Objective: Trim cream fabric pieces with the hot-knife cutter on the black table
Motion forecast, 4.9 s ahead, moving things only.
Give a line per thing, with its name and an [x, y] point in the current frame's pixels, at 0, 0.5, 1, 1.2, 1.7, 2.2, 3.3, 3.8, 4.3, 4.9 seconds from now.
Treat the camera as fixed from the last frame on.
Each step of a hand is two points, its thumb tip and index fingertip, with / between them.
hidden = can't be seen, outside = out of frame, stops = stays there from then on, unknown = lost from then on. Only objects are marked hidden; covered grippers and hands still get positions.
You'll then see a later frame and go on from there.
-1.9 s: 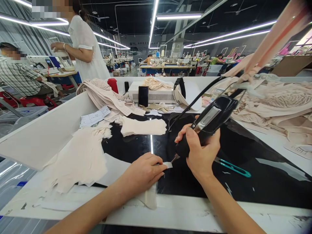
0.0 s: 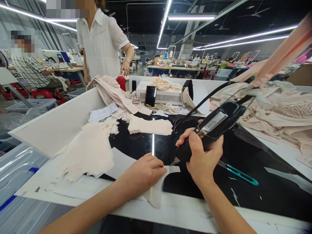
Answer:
black hot-knife cutter: [214, 129] [220, 129] [221, 134] [216, 131] [214, 132] [226, 135] [234, 145] [229, 147] [225, 149] [232, 153]
cream fabric piece: [138, 172] [138, 171] [139, 171] [134, 172] [136, 172] [139, 172] [137, 169] [141, 165] stops
left hand: [162, 172]/[165, 174] [162, 172]/[166, 174] [163, 172]/[166, 173] [160, 172]/[166, 173] [157, 168]/[164, 168] [155, 171]/[162, 172] [149, 175]/[156, 179] [160, 170]/[158, 177] [156, 169]/[158, 175] [165, 199]/[165, 178]
right hand: [188, 129]/[196, 131] [195, 129]/[204, 131] [191, 134]/[204, 135] [192, 133]/[205, 133] [189, 133]/[203, 136] [196, 136]/[210, 138] [198, 144]/[217, 151] unknown

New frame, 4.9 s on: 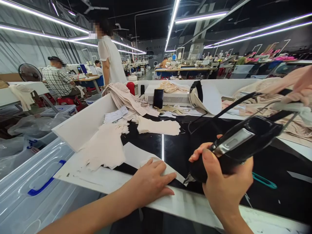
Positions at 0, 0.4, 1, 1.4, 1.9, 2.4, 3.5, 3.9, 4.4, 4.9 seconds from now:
black hot-knife cutter: [234, 148] [220, 130] [214, 129] [212, 130] [219, 129] [216, 132] [211, 132] [209, 129] [205, 130] [204, 128]
left hand: [173, 195]/[173, 175] [174, 200]/[175, 176] [174, 200]/[176, 176] [173, 198]/[176, 177] [172, 197]/[174, 178] [172, 197]/[175, 177] [170, 186]/[169, 174] [170, 192]/[169, 177] [172, 194]/[170, 178] [170, 195]/[168, 178]
right hand: [198, 146]/[216, 149] [192, 130]/[205, 133] [188, 132]/[200, 132] [187, 132]/[198, 134] [191, 132]/[203, 133] [190, 133]/[202, 135] [184, 135]/[196, 135] [184, 131]/[195, 129] [180, 131]/[193, 127] [179, 131]/[193, 126]

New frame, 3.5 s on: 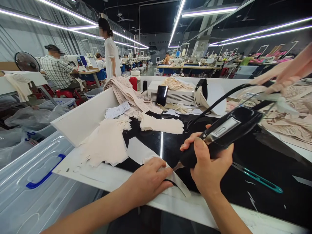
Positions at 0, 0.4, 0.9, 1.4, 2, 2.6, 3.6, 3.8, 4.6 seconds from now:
black hot-knife cutter: [223, 133] [220, 130] [217, 130] [215, 128] [213, 130] [220, 133] [236, 138] [237, 137] [236, 142]
cream fabric piece: [154, 162] [154, 162] [154, 162] [153, 162] [153, 162] [145, 155] [156, 167] stops
left hand: [172, 185]/[171, 173] [171, 191]/[171, 176] [174, 193]/[172, 176] [171, 194]/[170, 177] [168, 188]/[170, 176] [152, 159]/[155, 155] [161, 166]/[167, 169] [159, 167]/[164, 171] [175, 179]/[178, 176]
right hand: [193, 135]/[205, 135] [193, 130]/[204, 129] [189, 130]/[201, 127] [188, 130]/[202, 125] [187, 131]/[198, 131] [191, 132]/[206, 135] [205, 137]/[218, 141] [204, 138]/[217, 143] [203, 140]/[216, 139]

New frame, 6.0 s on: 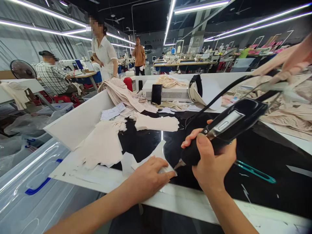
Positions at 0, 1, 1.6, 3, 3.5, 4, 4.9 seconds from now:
black hot-knife cutter: [225, 129] [212, 126] [215, 142] [205, 126] [212, 132] [212, 132] [201, 127]
cream fabric piece: [152, 164] [152, 165] [158, 173] [157, 174] [157, 182] stops
left hand: [168, 177]/[174, 174] [169, 179]/[176, 175] [172, 184]/[169, 176] [168, 188]/[170, 175] [165, 170]/[168, 170] [159, 175]/[164, 170] [157, 176]/[163, 172]
right hand: [196, 132]/[207, 132] [186, 129]/[197, 128] [188, 138]/[205, 130] [180, 128]/[191, 128] [183, 135]/[194, 134] [183, 136]/[192, 135] [175, 129]/[186, 131]

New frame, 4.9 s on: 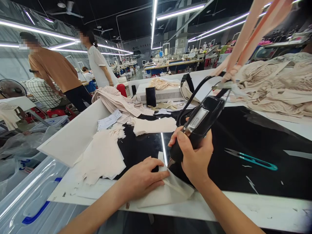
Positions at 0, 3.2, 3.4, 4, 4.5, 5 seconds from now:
black hot-knife cutter: [198, 125] [214, 111] [214, 111] hidden hidden hidden
cream fabric piece: [162, 187] [141, 159] [141, 141] [157, 128] [154, 128] [155, 130]
cream fabric piece: [102, 155] [102, 155] [102, 155] [102, 155] [102, 155] [107, 161]
left hand: [163, 181]/[168, 175] [135, 143]/[136, 151] [137, 129]/[135, 138] [144, 125]/[142, 126] [143, 125]/[141, 125] [119, 144]/[115, 144]
right hand: [174, 131]/[184, 132] [134, 147]/[140, 151] unknown

